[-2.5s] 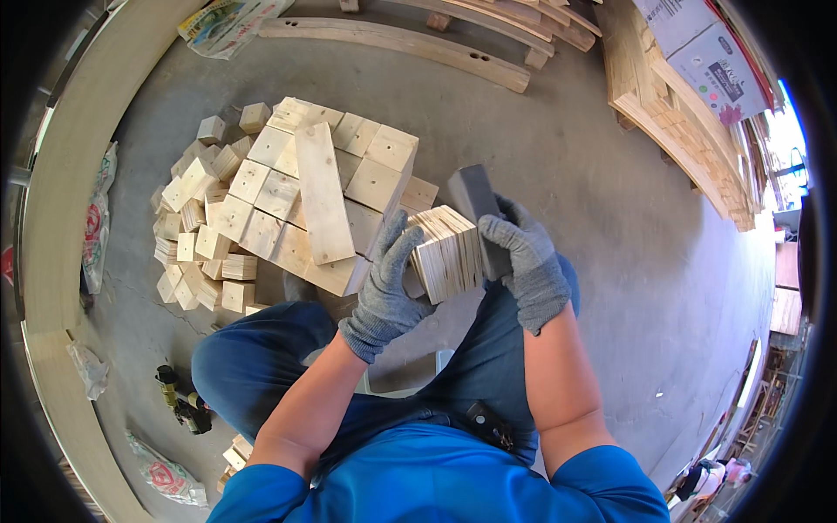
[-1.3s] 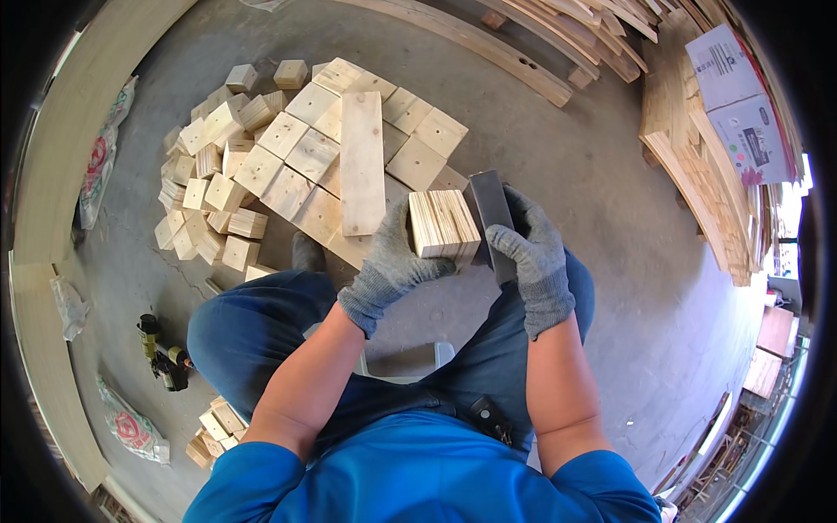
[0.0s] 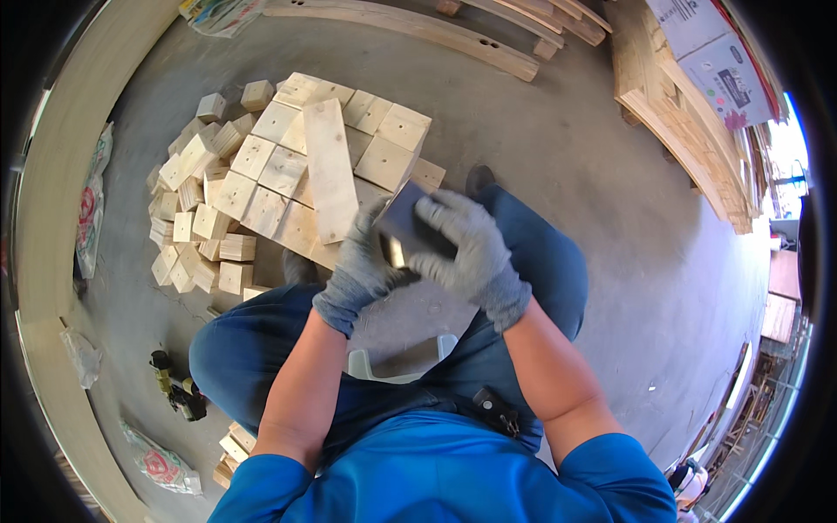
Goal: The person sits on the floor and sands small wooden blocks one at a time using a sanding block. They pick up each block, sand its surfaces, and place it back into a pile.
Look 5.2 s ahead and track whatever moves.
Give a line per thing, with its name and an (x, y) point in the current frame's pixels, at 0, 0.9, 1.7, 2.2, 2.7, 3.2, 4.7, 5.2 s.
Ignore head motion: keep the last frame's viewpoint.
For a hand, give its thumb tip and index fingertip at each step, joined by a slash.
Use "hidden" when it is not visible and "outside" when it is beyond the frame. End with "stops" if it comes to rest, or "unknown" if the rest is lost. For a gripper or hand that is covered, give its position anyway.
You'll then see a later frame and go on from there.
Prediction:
dark gray sanding block: (418, 228) (418, 207) (458, 215) (451, 220) (427, 229) (487, 197) (519, 201) (515, 205)
small layered wooden block: (396, 245) (410, 243) (412, 213) (386, 209) (393, 227) (440, 242) (386, 265) (386, 262)
left hand: (425, 277)/(393, 201) (415, 281)/(390, 208) (425, 273)/(377, 180) (410, 247)/(353, 177) (418, 279)/(374, 187) (428, 297)/(397, 187) (387, 277)/(380, 281) (381, 277)/(379, 278)
right hand: (418, 262)/(425, 203) (418, 238)/(427, 186) (451, 210)/(452, 193) (443, 223)/(447, 192) (432, 268)/(433, 207) (477, 202)/(499, 173) (510, 202)/(528, 182) (506, 208)/(526, 183)

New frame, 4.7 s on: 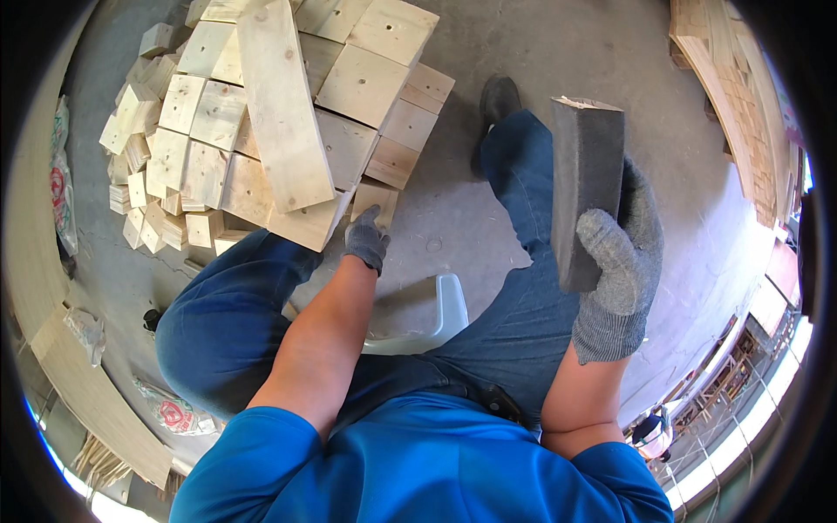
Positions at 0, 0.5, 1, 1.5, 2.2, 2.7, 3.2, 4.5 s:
dark gray sanding block: (587, 194) (579, 197) (565, 194) (556, 196) (557, 193) (524, 168) (464, 162) (454, 166)
left hand: (378, 208)/(371, 208) (371, 208)/(370, 205) (360, 206)/(368, 208) (369, 214)/(379, 209) (369, 232)/(366, 229) (179, 193)/(182, 193) unknown
right hand: (583, 213)/(598, 152) (572, 218)/(594, 153) (552, 223)/(578, 153) (541, 227)/(574, 153) (544, 220)/(565, 138) (514, 188)/(521, 120) (449, 187)/(481, 99) (436, 196)/(469, 114)

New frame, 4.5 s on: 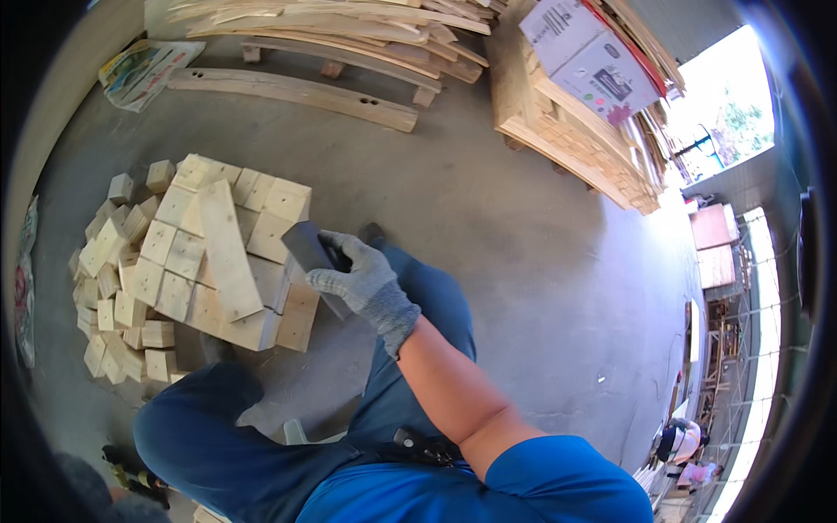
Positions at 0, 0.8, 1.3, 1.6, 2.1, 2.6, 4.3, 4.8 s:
dark gray sanding block: (318, 265) (348, 257) (343, 259) (336, 259) (325, 267) (326, 264) (330, 268) (280, 289)
small layered wooden block: (179, 377) (179, 377) (179, 377) (190, 385) (182, 393) (109, 396) (228, 277) (239, 272)
left hand: (151, 421)/(131, 386) (140, 383)/(120, 377) (179, 383)/(152, 385) (193, 374)/(181, 401) (183, 384)/(179, 399) (103, 394)/(96, 397) (246, 305)/(197, 264) (260, 305)/(212, 260)
right hand: (309, 279)/(322, 238) (342, 260)/(345, 231) (336, 266)/(345, 238) (330, 264)/(336, 236) (316, 275)/(324, 241) (320, 267)/(328, 234) (319, 274)/(329, 238) (285, 317)/(280, 268)

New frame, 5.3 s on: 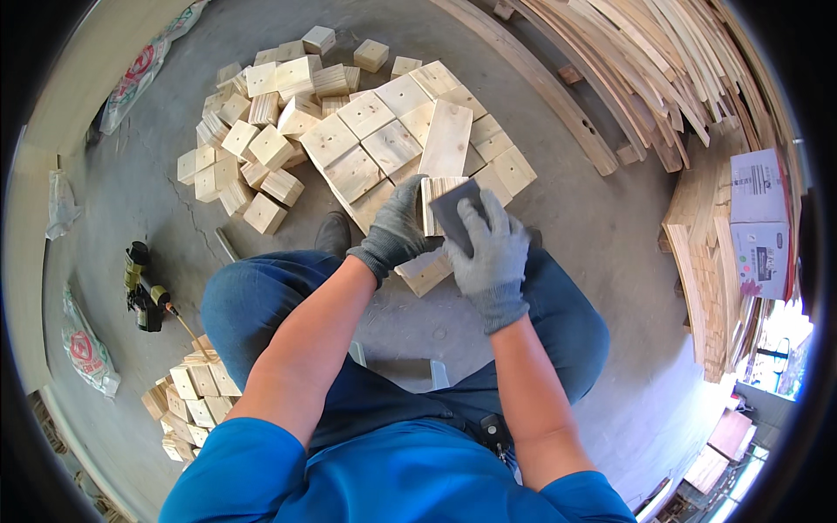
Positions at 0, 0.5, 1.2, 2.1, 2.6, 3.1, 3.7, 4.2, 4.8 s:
dark gray sanding block: (463, 220) (465, 208) (469, 173) (448, 201) (452, 166) (459, 246) (455, 169) (444, 208) (460, 235)
right hand: (454, 244)/(463, 204) (453, 229)/(468, 188) (453, 191)/(469, 149) (438, 224)/(448, 180) (439, 185)/(451, 146) (444, 272)/(454, 231) (441, 191)/(453, 149) (434, 238)/(442, 192) (445, 265)/(457, 222)

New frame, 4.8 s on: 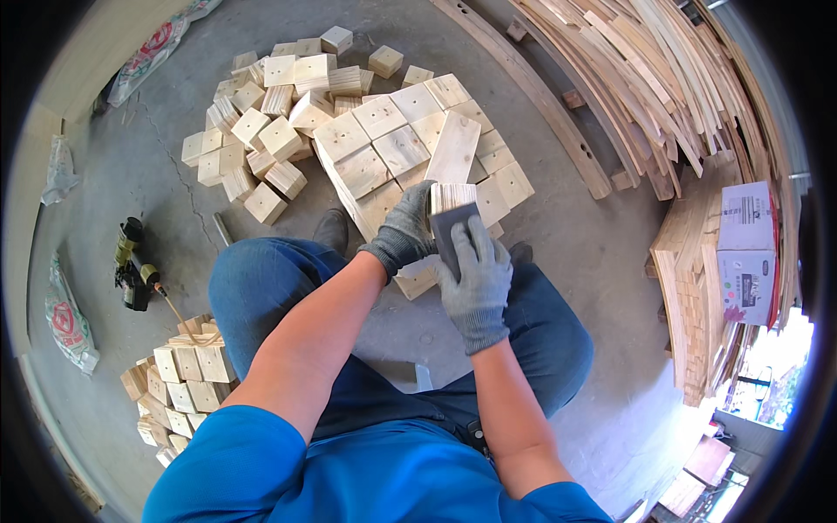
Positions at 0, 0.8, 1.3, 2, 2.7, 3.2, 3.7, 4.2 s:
dark gray sanding block: (460, 239) (473, 216) (464, 172) (464, 233) (499, 223) (556, 238) stops
left hand: (457, 240)/(438, 186) (449, 241)/(432, 185) (453, 244)/(436, 186) (465, 238)/(451, 191) (455, 240)/(442, 186) (446, 248)/(435, 161) (437, 239)/(457, 173) (443, 216)/(477, 171)
right hand: (443, 267)/(459, 227) (455, 239)/(474, 200) (450, 190)/(465, 154) (454, 257)/(464, 217) (485, 243)/(503, 209) (547, 241)/(570, 221) (547, 243)/(570, 226) (547, 248)/(570, 228)

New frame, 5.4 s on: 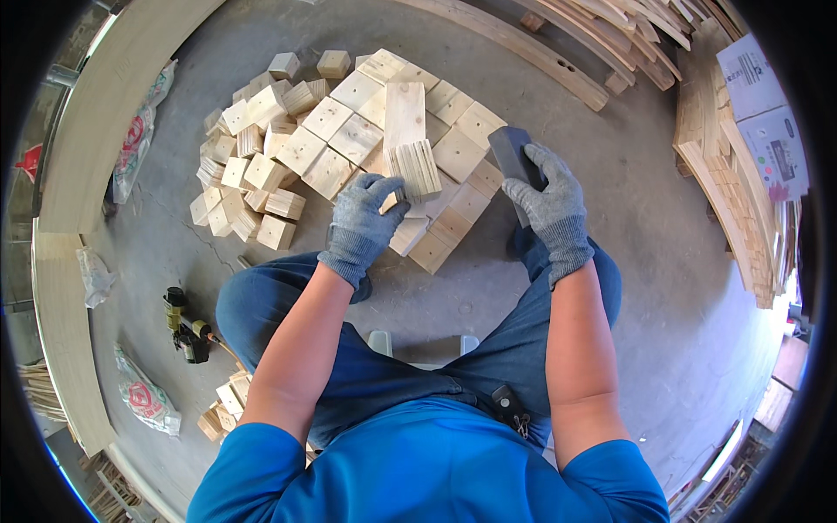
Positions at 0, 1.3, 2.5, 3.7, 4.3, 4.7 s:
dark gray sanding block: (518, 170) (414, 129) (434, 201) (418, 146) (451, 209) (433, 114)
small layered wooden block: (415, 171) (421, 169) (431, 162) (425, 169) (431, 165) (432, 167)
left hand: (405, 210)/(399, 182) (433, 203)/(402, 147) stops
right hand: (508, 185)/(530, 150) (410, 151)/(410, 116) (432, 234)/(429, 190) (415, 170)/(412, 131) (443, 241)/(446, 201) (431, 135)/(431, 101)

